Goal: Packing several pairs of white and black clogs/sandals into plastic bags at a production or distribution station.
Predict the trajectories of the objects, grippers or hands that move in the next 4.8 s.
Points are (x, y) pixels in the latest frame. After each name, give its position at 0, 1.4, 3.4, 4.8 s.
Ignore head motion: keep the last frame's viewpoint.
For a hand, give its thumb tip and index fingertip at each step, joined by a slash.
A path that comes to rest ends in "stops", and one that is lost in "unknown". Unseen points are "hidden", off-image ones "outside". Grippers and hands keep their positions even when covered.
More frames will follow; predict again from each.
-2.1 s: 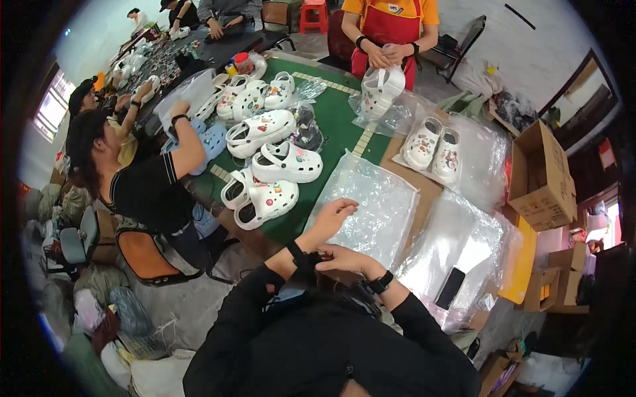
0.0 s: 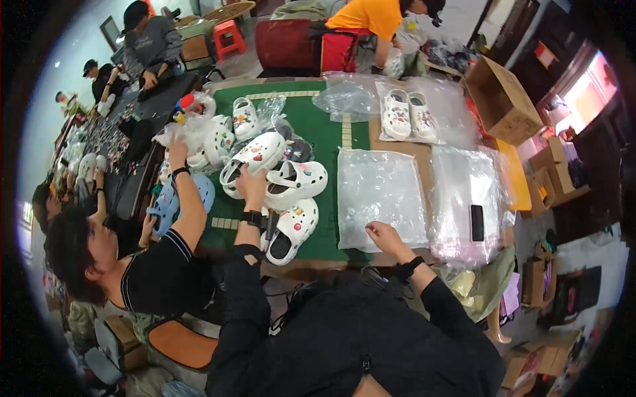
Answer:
white clog with colorful charms: (253, 162) (284, 180) (371, 223) (371, 223)
white clog with pink charms: (296, 182) (332, 196) (412, 221) (413, 217)
left hand: (264, 170)/(247, 163) (308, 182)/(315, 176) unknown
right hand: (368, 228)/(368, 226) (380, 243)/(380, 240) (419, 226)/(428, 215) (388, 238)/(389, 230)

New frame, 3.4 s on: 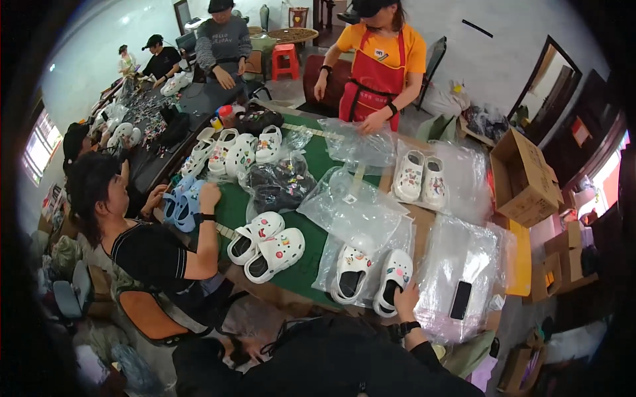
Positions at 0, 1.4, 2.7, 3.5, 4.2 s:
white clog with colorful charms: (352, 273) (352, 273) (349, 272) (357, 277) (366, 273)
right hand: (400, 288)/(412, 280) (364, 292)/(368, 285) (357, 285)/(364, 278) (371, 288)/(370, 285) (372, 289)/(371, 278)

